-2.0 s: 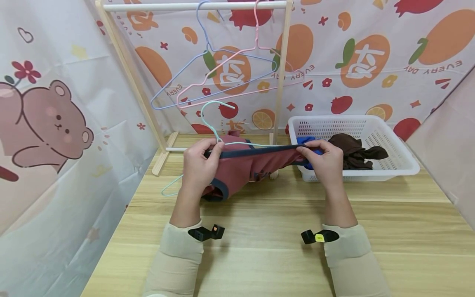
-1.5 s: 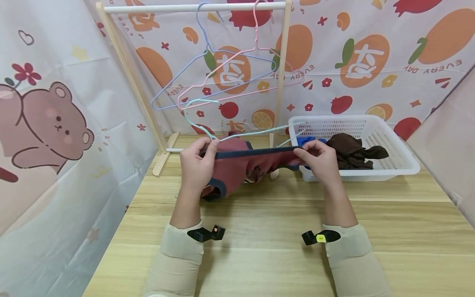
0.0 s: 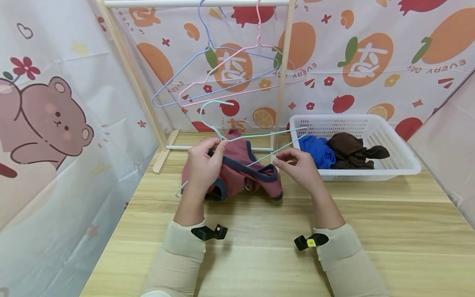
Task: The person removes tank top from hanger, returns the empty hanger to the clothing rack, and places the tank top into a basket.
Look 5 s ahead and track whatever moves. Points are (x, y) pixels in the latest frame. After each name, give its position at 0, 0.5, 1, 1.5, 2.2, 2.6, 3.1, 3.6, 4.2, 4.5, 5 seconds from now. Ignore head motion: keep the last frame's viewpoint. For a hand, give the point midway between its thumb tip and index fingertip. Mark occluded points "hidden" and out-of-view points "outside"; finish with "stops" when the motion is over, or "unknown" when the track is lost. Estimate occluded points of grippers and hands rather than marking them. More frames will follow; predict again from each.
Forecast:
mint green hanger: (233, 153) (237, 154) (241, 154) (252, 149) (261, 140) (265, 135) (267, 127) (249, 109) (227, 96) (206, 92) (157, 71)
dusty red tank top with dark trim: (235, 171) (234, 172) (232, 173) (231, 177) (232, 174) (234, 174) (234, 177) (232, 172) (228, 172) stops
left hand: (214, 142) (219, 144) (223, 145) (236, 139) (241, 131) (245, 124) (240, 113) (213, 101) (186, 91) (162, 87) (99, 77)
right hand: (263, 160) (248, 167) (227, 172) (224, 164) (229, 156) (229, 156) (226, 160) (229, 163) (231, 163) stops

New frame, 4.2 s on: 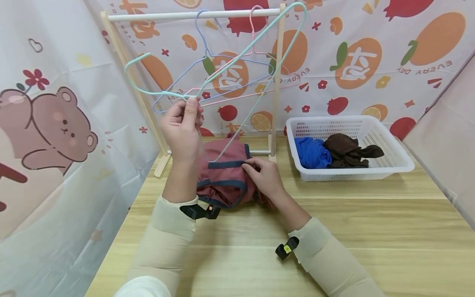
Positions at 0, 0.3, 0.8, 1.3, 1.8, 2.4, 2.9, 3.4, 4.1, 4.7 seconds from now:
mint green hanger: (223, 101) (203, 97) (157, 79) (104, 72) (101, 105) (127, 84) (141, 74) (151, 78) (158, 80) (156, 79)
left hand: (184, 97) (162, 93) (105, 86) (53, 75) (66, 85) (101, 64) (121, 49) (136, 56) (139, 61) (128, 57)
right hand: (230, 165) (231, 165) (233, 167) (233, 170) (233, 171) (236, 172) (235, 178) (236, 178) (235, 177) (232, 186)

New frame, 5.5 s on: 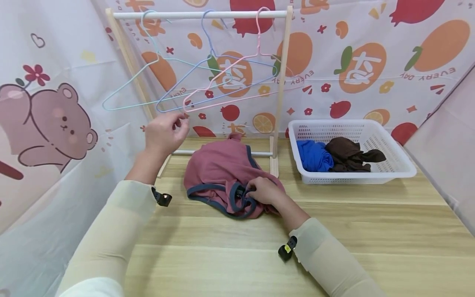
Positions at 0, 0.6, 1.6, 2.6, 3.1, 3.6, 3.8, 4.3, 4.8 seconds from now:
dusty red tank top with dark trim: (225, 177) (229, 177) (236, 180) (242, 172) (252, 166) (252, 166) (251, 163) (256, 163) (262, 165)
left hand: (172, 117) (210, 150) (216, 173) (223, 161) (238, 152) (242, 155) (244, 152) (246, 154) (252, 157)
right hand: (234, 195) (234, 193) (231, 193) (231, 184) (227, 173) (235, 166) (241, 162) (254, 155) (258, 152)

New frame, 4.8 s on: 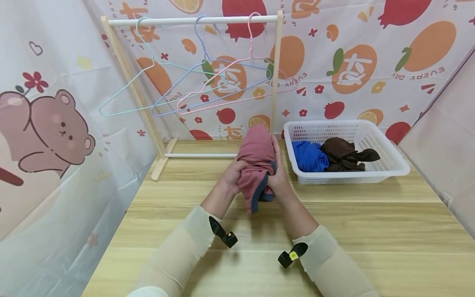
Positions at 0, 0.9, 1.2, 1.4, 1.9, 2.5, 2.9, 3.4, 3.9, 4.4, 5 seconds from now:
dusty red tank top with dark trim: (256, 165) (263, 162) (265, 157) (267, 154) (263, 156) (259, 169) (257, 175) (260, 172) (263, 167) (283, 163) (346, 134)
left hand: (246, 157) (247, 150) (245, 148) (253, 149) (253, 150) (248, 160) (245, 170) (245, 158) (244, 151) (262, 146) (308, 160)
right hand: (252, 153) (255, 153) (257, 151) (257, 151) (253, 155) (257, 149) (254, 154) (254, 156) (253, 156) (273, 151) (334, 122)

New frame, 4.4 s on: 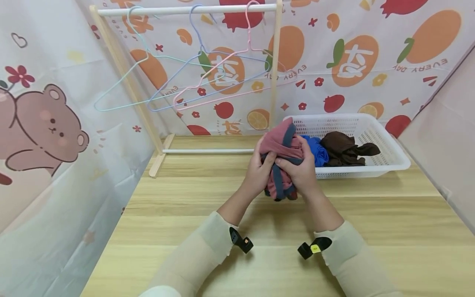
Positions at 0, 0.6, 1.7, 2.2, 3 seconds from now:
dusty red tank top with dark trim: (282, 158) (348, 129) (363, 131) (355, 142) (350, 144)
left hand: (261, 141) (307, 155) (319, 156) stops
right hand: (272, 146) (335, 116) (349, 132) (342, 143) (337, 149)

